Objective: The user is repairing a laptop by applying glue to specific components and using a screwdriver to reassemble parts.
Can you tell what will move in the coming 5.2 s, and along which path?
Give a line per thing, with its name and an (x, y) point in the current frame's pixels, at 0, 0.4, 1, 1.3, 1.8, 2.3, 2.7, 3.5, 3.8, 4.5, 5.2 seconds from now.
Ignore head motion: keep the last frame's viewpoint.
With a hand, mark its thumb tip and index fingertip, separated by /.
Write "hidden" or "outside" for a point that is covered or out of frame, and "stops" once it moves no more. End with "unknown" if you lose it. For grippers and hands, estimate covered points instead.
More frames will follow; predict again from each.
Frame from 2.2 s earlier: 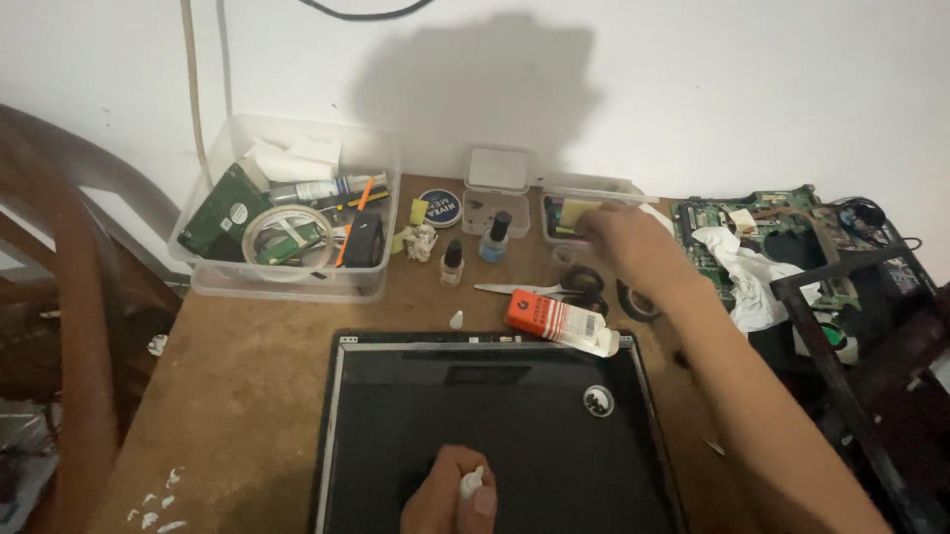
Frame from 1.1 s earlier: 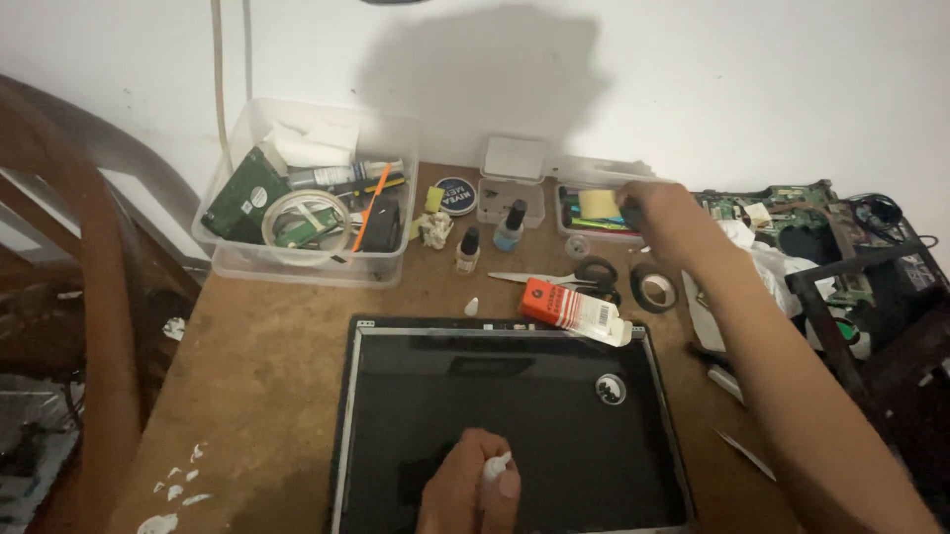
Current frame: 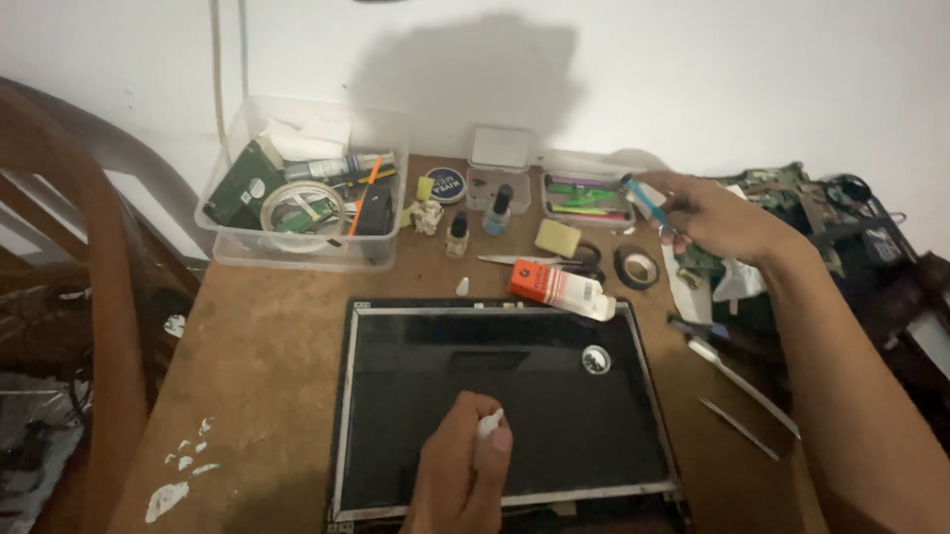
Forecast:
blue precision screwdriver: (646, 203) (691, 238) (680, 422) (677, 450) (679, 457) (649, 444) (638, 445) (641, 448) (640, 449) (731, 369) (693, 383)
white glue bottle: (487, 426) (492, 436) (536, 476) (542, 484) (542, 479) (541, 479) (542, 481) (547, 486) (551, 487) (531, 475) (568, 495)
left hand: (496, 419)/(503, 436) (500, 436)/(510, 449) (535, 482)/(545, 483) (540, 491)/(552, 474) (540, 483)/(551, 476) (538, 483)/(541, 482) (539, 485)/(542, 483) (541, 492)/(544, 502) (544, 491)/(547, 495) (533, 480)/(537, 492) (566, 503)/(586, 498)
right hand: (659, 226)/(636, 181) (703, 276)/(677, 232) (642, 447)/(767, 364) (626, 474)/(753, 400) (639, 485)/(623, 442) (612, 453)/(690, 409) (600, 461)/(687, 399) (599, 471)/(680, 404) (594, 472)/(680, 411) (705, 395)/(773, 298) (653, 484)/(667, 440)

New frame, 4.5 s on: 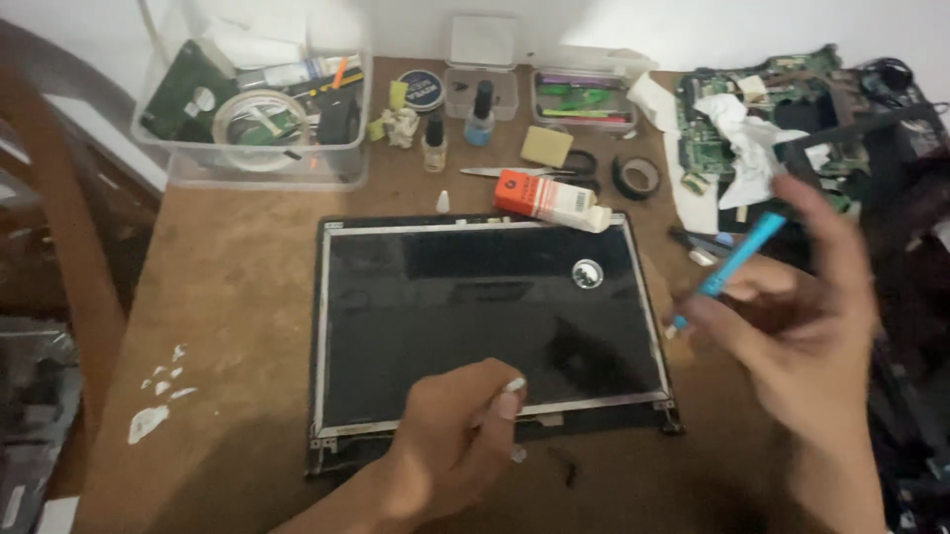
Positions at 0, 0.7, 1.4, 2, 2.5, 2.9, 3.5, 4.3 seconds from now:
blue precision screwdriver: (727, 270) (688, 292) stops
white glue bottle: (512, 387) (547, 403) (700, 435) (701, 512) outside outside outside outside
small black plastic piece: (570, 475) (570, 475) (570, 475) (590, 471) (597, 486) stops
left hand: (513, 392)/(519, 404) (545, 410)/(567, 405) (554, 458)/(576, 432) (579, 471)/(587, 450) (579, 491)/(585, 466) stops
right hand: (698, 300)/(781, 188) (639, 393)/(655, 350) (687, 452)/(687, 418) (696, 528)/(711, 494) outside/(704, 517) outside/(710, 511) outside/(730, 512) outside/(730, 518)

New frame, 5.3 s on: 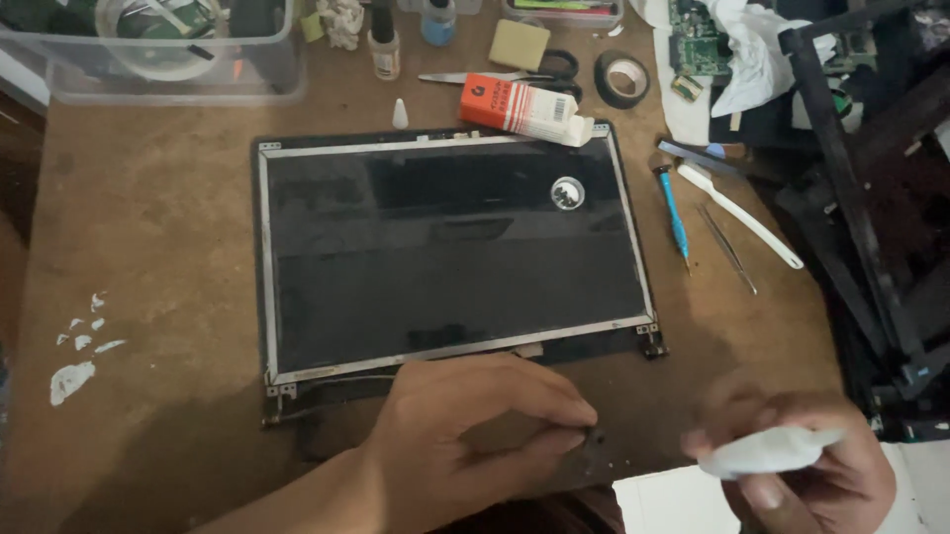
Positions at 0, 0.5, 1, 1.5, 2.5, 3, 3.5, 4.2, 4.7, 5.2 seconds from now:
white glue bottle: (769, 451) (766, 361) (702, 480) (708, 475) (718, 469) (750, 185) (661, 112) (660, 120) stops
small black plastic piece: (592, 433) (592, 428) (600, 435) (599, 427) (603, 424) (592, 431) (584, 416) (605, 389) (636, 362) (641, 356)
left hand: (571, 444)/(578, 415) (570, 437)/(578, 412) (575, 438)/(584, 411) (575, 434)/(584, 408) (580, 437)/(586, 410) (569, 439)/(575, 420) (562, 426)/(570, 403) (587, 408)/(598, 383) (621, 371)/(622, 360) (629, 370)/(629, 357)
right hand: (749, 466)/(762, 428) (758, 382)/(797, 332) (687, 490)/(698, 432) (706, 484)/(694, 428) (706, 487)/(707, 434) (729, 215)/(774, 173) (642, 136)/(683, 98) (777, 213)/(817, 180) (704, 363)/(715, 325) (674, 385)/(683, 335)

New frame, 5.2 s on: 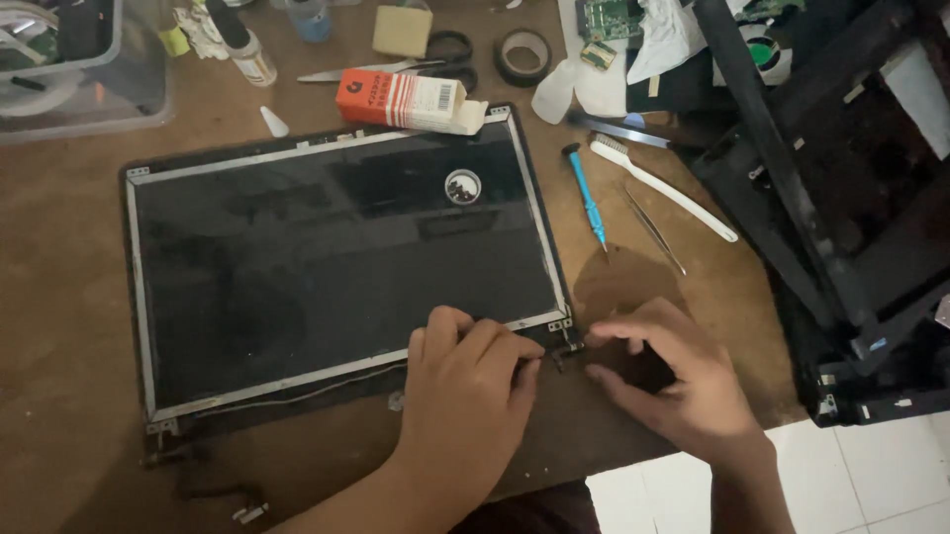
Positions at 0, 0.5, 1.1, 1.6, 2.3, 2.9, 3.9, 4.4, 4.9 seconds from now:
left hand: (537, 370)/(535, 358) (539, 366)/(539, 351) (545, 365)/(544, 346) (543, 362)/(546, 345) (536, 368)/(538, 350) (533, 372)/(542, 342) (523, 379)/(531, 347) (518, 381)/(526, 360) (516, 390)/(521, 376)
right hand: (595, 379)/(594, 329) (591, 370)/(591, 330) (591, 362)/(593, 339) (591, 362)/(590, 338) (580, 358)/(588, 343) (580, 359)/(584, 341) (584, 363)/(586, 349) (582, 365)/(584, 356) (581, 363)/(584, 357)

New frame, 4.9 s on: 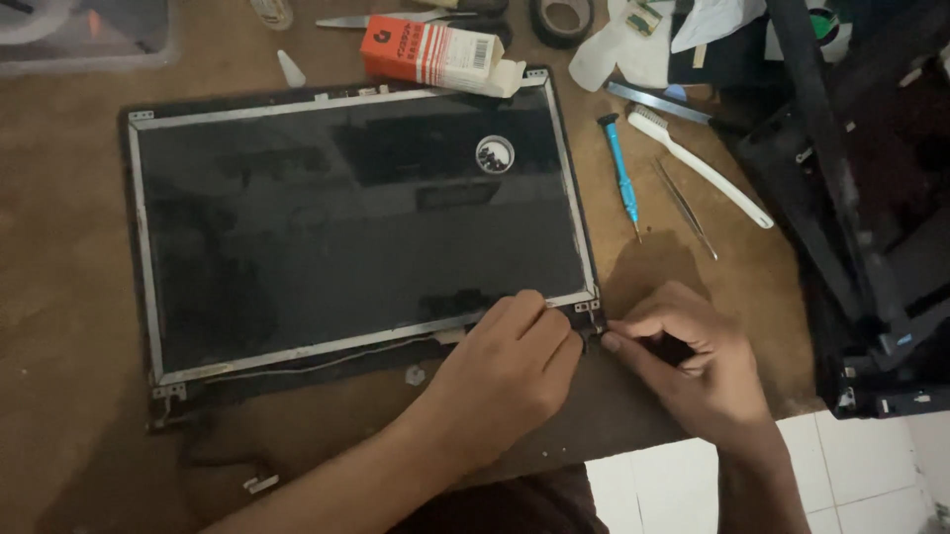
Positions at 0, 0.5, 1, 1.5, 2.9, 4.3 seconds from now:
left hand: (548, 369)/(554, 355) (536, 367)/(552, 343) (524, 370)/(534, 346) (366, 353)/(406, 295) (160, 191)/(56, 143) (224, 232)/(136, 203)
right hand: (610, 345)/(616, 339) (618, 345)/(616, 328) (611, 346)/(610, 324) (615, 318)/(604, 291) (572, 255)/(589, 184) (581, 305)/(588, 270)

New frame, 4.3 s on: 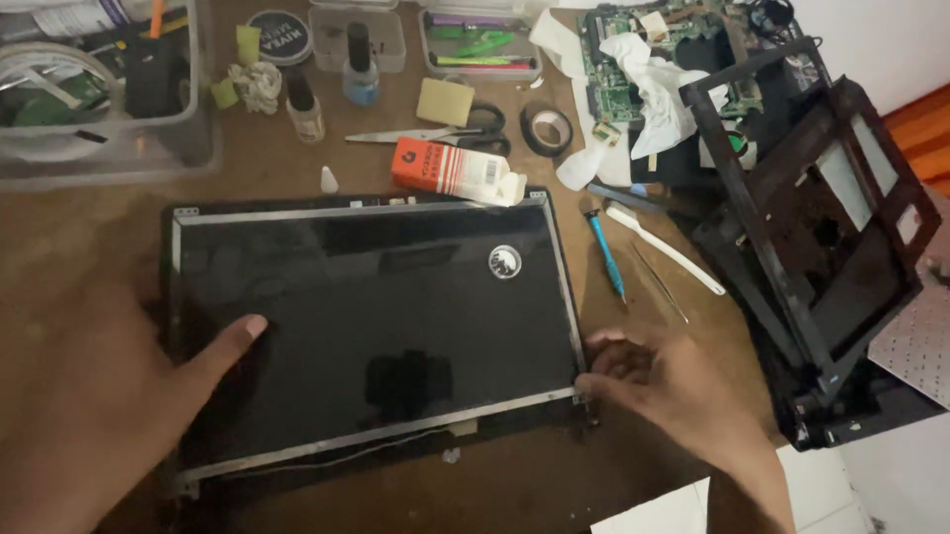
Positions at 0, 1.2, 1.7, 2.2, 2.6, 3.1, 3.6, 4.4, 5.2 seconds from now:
blue precision screwdriver: (607, 257) (607, 257) (603, 244) (681, 321) (648, 353) (636, 380) (624, 387) (628, 388) (731, 149)
left hand: (254, 333)/(164, 309) (312, 397)/(273, 264) (382, 432)/(378, 321) (475, 462)/(504, 404) (528, 435)/(565, 393) (521, 438)/(566, 385) (517, 438)/(555, 383) (512, 455)/(558, 393) (528, 428)/(568, 401)
right hand: (588, 379)/(589, 345) (660, 289)/(669, 265) (621, 289)/(630, 265) (654, 355)/(681, 313) (617, 390)/(708, 329) (602, 389)/(685, 357) (601, 401)/(652, 365) (610, 411)/(658, 368) (730, 155)/(815, 74)

